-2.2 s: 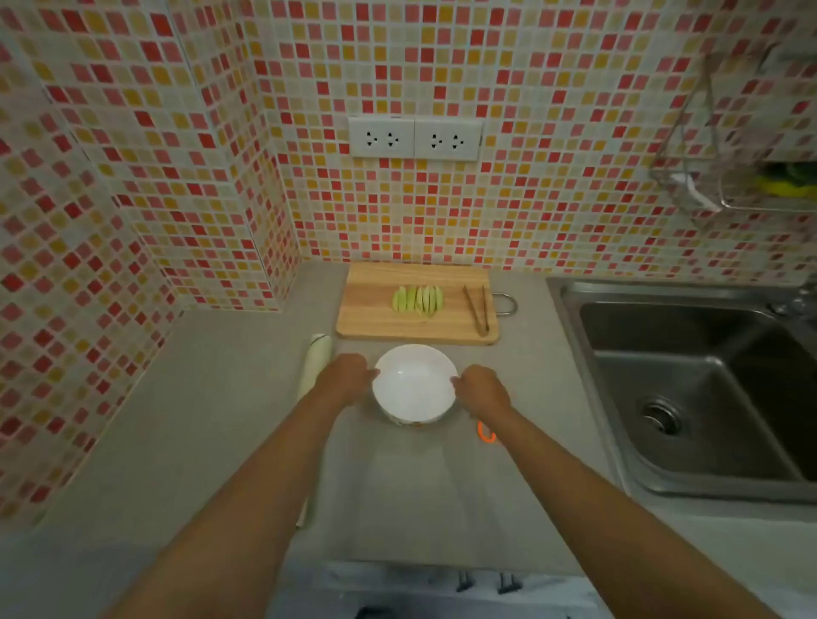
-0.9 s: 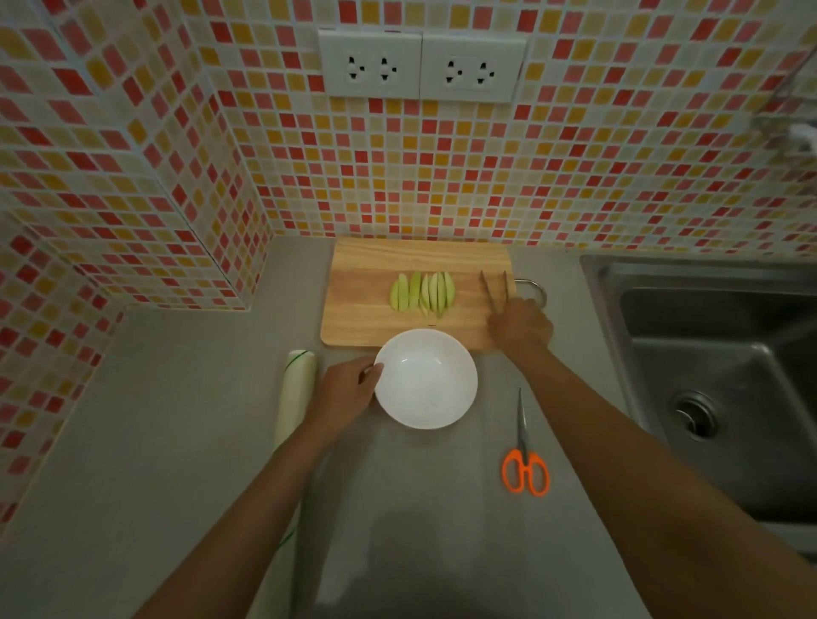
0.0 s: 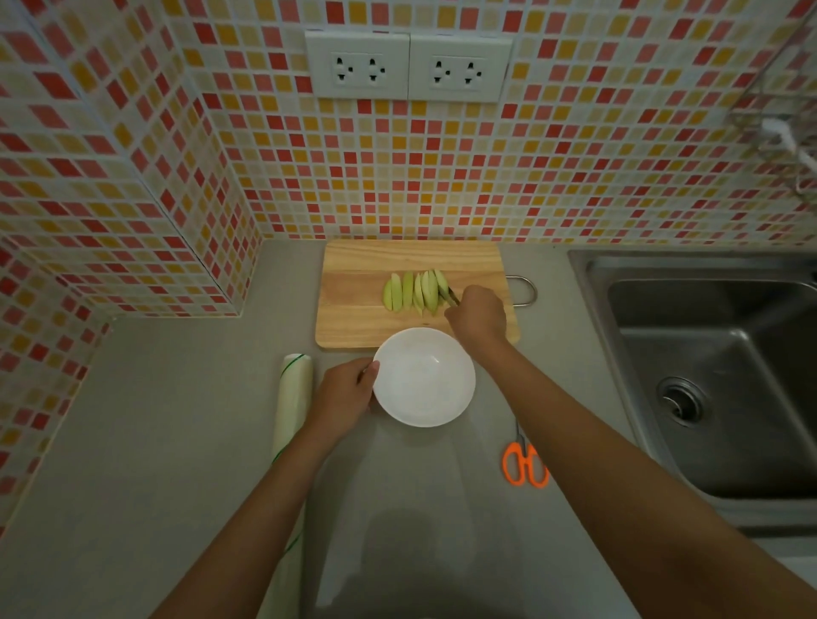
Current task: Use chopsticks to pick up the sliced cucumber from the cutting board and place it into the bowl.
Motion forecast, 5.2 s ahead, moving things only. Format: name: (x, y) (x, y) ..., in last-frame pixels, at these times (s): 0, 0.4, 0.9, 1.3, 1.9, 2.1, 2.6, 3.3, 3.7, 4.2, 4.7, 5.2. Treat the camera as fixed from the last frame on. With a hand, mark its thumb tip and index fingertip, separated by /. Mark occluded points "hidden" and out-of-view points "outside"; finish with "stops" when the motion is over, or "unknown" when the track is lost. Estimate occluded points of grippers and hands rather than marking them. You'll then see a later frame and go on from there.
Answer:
small metal tongs: (451, 297) (450, 391) (445, 301) (447, 301) (448, 315) (437, 306) (443, 361) (423, 299) (439, 340) (430, 309) (423, 283) (441, 355)
cucumber slice: (442, 283) (425, 368) (425, 391) (425, 391) (425, 391) (425, 391) (425, 391) (425, 391) (425, 391) (425, 391) (425, 391) hidden
cucumber slice: (433, 291) (433, 291) (433, 291) (436, 288) (434, 386) (434, 386) (434, 386) (434, 386) (434, 386) (434, 386) (434, 386) hidden
cucumber slice: (426, 290) (426, 290) (426, 290) (426, 290) (426, 290) (426, 290) (425, 340) (413, 390) (413, 390) (413, 390) (413, 390) hidden
cucumber slice: (419, 292) (419, 292) (419, 292) (419, 292) (419, 292) (419, 292) (419, 292) (418, 287) (422, 325) (395, 391) stops
cucumber slice: (407, 290) (407, 290) (407, 290) (407, 290) (407, 290) (407, 290) (407, 290) (407, 290) (407, 290) (407, 290) (415, 287) (427, 392)
right hand: (459, 311)/(460, 318) (457, 409)/(464, 419) (448, 309)/(457, 317) (456, 319)/(469, 334) (452, 332)/(469, 343) (442, 319)/(449, 324) (456, 381)/(466, 397) (428, 312)/(431, 314) (454, 364)/(463, 376) (433, 326)/(453, 340) (429, 300)/(440, 313) (447, 377)/(464, 396)

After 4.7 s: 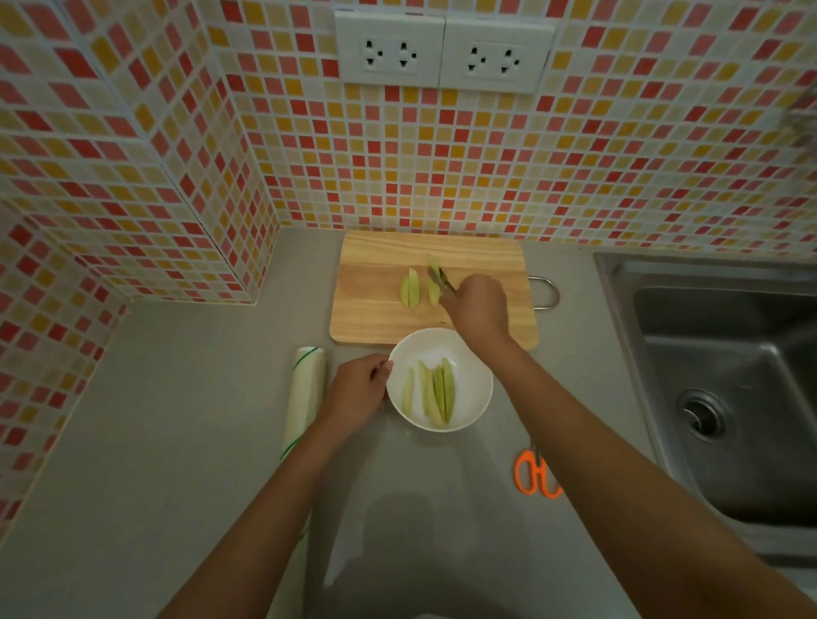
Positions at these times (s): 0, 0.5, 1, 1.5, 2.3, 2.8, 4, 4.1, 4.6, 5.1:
white bowl: (439, 379) (439, 379) (439, 379) (439, 379) (439, 379) (439, 379) (439, 379) (439, 380) (445, 428) (446, 575)
small metal tongs: (443, 282) (459, 359) (428, 289) (447, 418) (429, 299) (457, 394) (494, 303) stops
cucumber slice: (434, 285) (441, 394) (441, 394) hidden hidden hidden hidden hidden hidden hidden
cucumber slice: (414, 288) (414, 288) (420, 284) (425, 389) (427, 391) hidden hidden hidden hidden hidden
cucumber slice: (405, 291) (405, 291) (405, 291) (405, 291) (416, 297) (441, 393) hidden hidden hidden hidden
left hand: (387, 359)/(395, 369) (386, 359)/(394, 368) (386, 360)/(396, 372) (382, 361)/(393, 377) (382, 361)/(390, 382) (382, 361)/(392, 379) (385, 362)/(394, 381) (387, 365)/(394, 382) (384, 387)/(388, 410) (376, 432)/(381, 453)
right hand: (448, 299)/(459, 314) (463, 382)/(480, 403) (432, 301)/(442, 305) (449, 431)/(465, 448) (438, 317)/(451, 330) (463, 408)/(478, 417) (491, 338)/(491, 361) (488, 362)/(487, 396) (495, 396)/(490, 429) (492, 443)/(484, 477)

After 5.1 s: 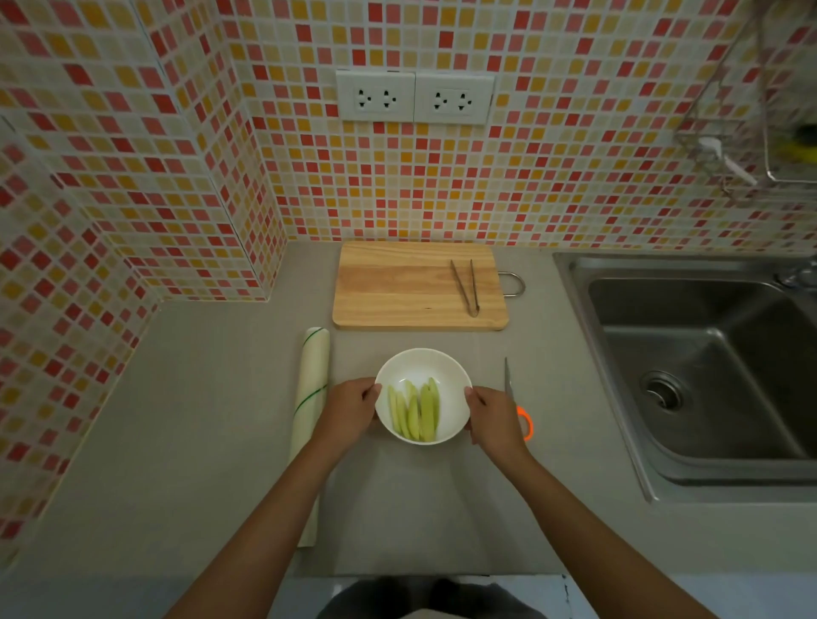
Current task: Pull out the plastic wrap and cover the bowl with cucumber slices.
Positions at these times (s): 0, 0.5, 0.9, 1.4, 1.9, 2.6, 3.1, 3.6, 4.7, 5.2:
white bowl: (424, 396) (443, 414) stops
roll of plastic wrap: (308, 428) (308, 428) (309, 431) (347, 379) (402, 381) (413, 384) (415, 392) (414, 400) (409, 371) (402, 324)
left hand: (374, 383)/(379, 403) (353, 376)/(354, 383) (322, 391)/(300, 401) (356, 323)/(362, 341) (392, 321)/(408, 317) (417, 328)/(420, 309) (414, 330)/(424, 312) (412, 335)/(424, 321) (397, 304)/(419, 312) (385, 257)/(407, 268)
right hand: (470, 388)/(465, 416) (468, 378)/(469, 385) (475, 378)/(472, 386) (423, 323)/(426, 329) (410, 329)/(415, 335) (434, 297)/(439, 323) (459, 256)/(460, 281) (443, 281)/(444, 308) (453, 284)/(445, 326) (427, 317)/(431, 350)

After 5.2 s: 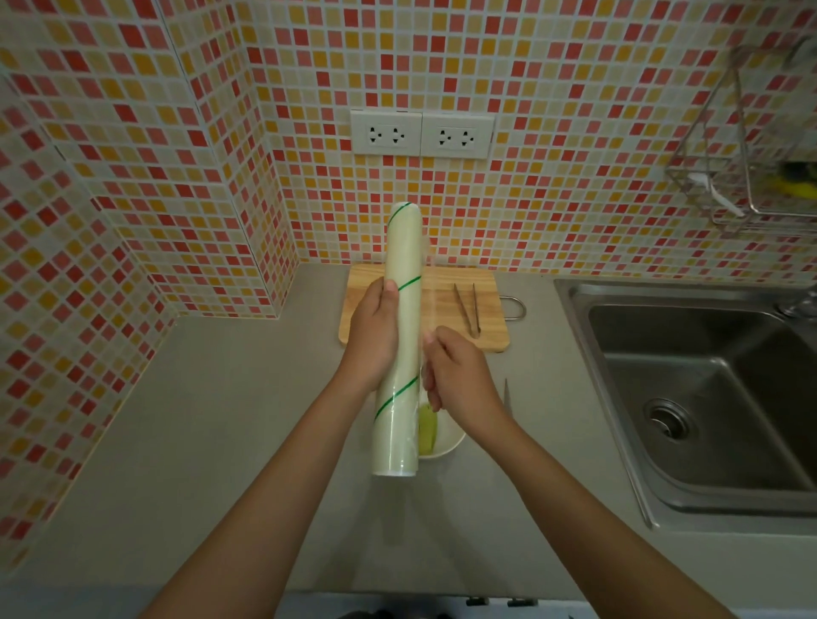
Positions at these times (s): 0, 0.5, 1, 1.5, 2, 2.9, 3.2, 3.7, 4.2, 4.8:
roll of plastic wrap: (402, 338) (400, 323) (394, 327) (406, 369) (393, 394) (374, 404) (367, 405) (365, 409) (355, 409) (359, 413)
left hand: (388, 276)/(408, 287) (380, 265)/(400, 278) (375, 270)/(398, 287) (420, 320)/(417, 326) (391, 335)/(406, 363) (394, 359)/(392, 375) (381, 363)/(388, 379) (393, 372)/(381, 383) (367, 373)/(368, 373) (370, 380)/(368, 373)
right hand: (426, 332)/(429, 364) (443, 346)/(442, 381) (451, 364)/(440, 406) (450, 320)/(443, 345) (461, 341)/(450, 363) (481, 352)/(467, 369) (491, 358)/(476, 372) (496, 366)/(485, 380) (491, 369)/(479, 384) (472, 384)/(473, 399)

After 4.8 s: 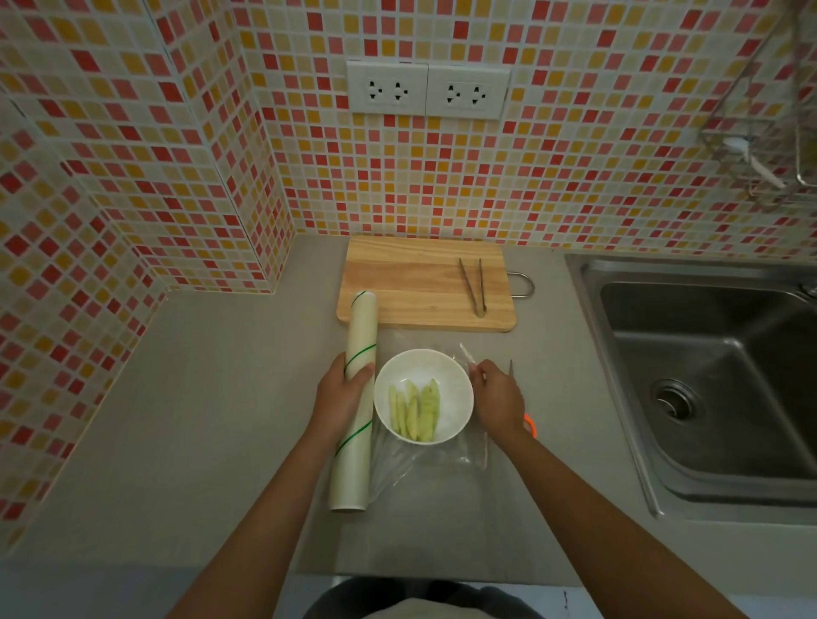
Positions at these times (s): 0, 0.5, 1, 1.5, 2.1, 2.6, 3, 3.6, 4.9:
roll of plastic wrap: (357, 397) (358, 398) (357, 400) (361, 397) (359, 395) (347, 394) (338, 393) (331, 390) (330, 393)
left hand: (369, 363)/(367, 355) (369, 363)/(365, 354) (369, 365)/(365, 356) (371, 363)/(369, 355) (377, 358)/(369, 360) (356, 356)/(358, 365) (357, 361)/(353, 368) (334, 355)/(343, 359) (331, 356)/(340, 360)
right hand: (476, 366)/(477, 381) (484, 366)/(488, 373) (479, 357)/(465, 346) (465, 365)/(447, 359) stops

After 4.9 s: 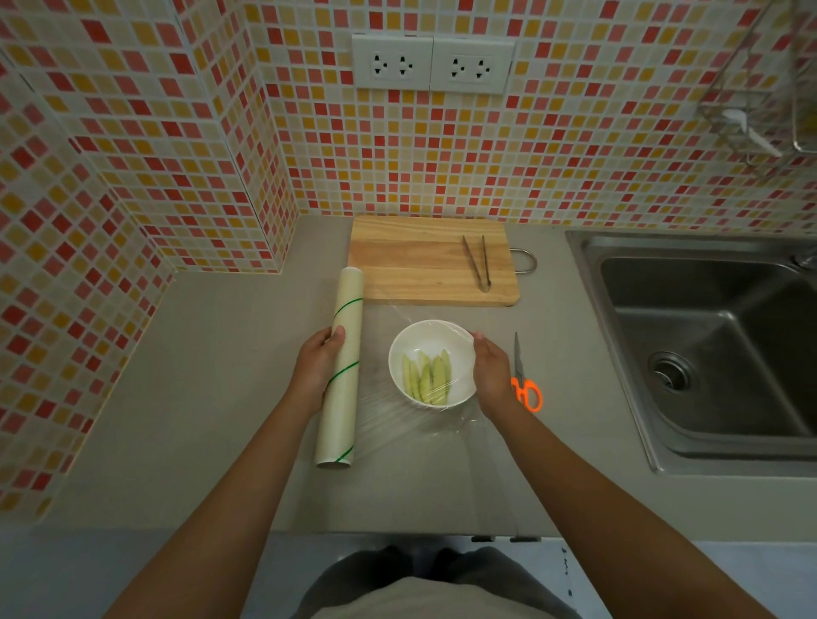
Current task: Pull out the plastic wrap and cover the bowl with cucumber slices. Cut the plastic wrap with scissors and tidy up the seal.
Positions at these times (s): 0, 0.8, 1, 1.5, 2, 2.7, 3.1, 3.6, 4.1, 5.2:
orange-handled scissors: (523, 382) (517, 381) (517, 383) (516, 372) (416, 466) (369, 473) (367, 468) (370, 432) (375, 404) (384, 336)
left hand: (343, 328)/(352, 333) (348, 327)/(355, 330) (347, 328)/(354, 333) (349, 328)/(355, 334) (348, 321)/(354, 327) (345, 323)/(352, 334) (347, 324)/(354, 335) (350, 324)/(359, 335) (353, 326)/(364, 337) (356, 323)/(371, 336)
right hand: (479, 335)/(458, 335) (515, 390)/(529, 386) (518, 393)/(531, 392) (508, 367)/(506, 390) (407, 464)/(411, 496) (358, 459)/(357, 516) (361, 456)/(359, 502) (365, 416)/(364, 468) (368, 384)/(376, 429) (381, 315)/(380, 364)

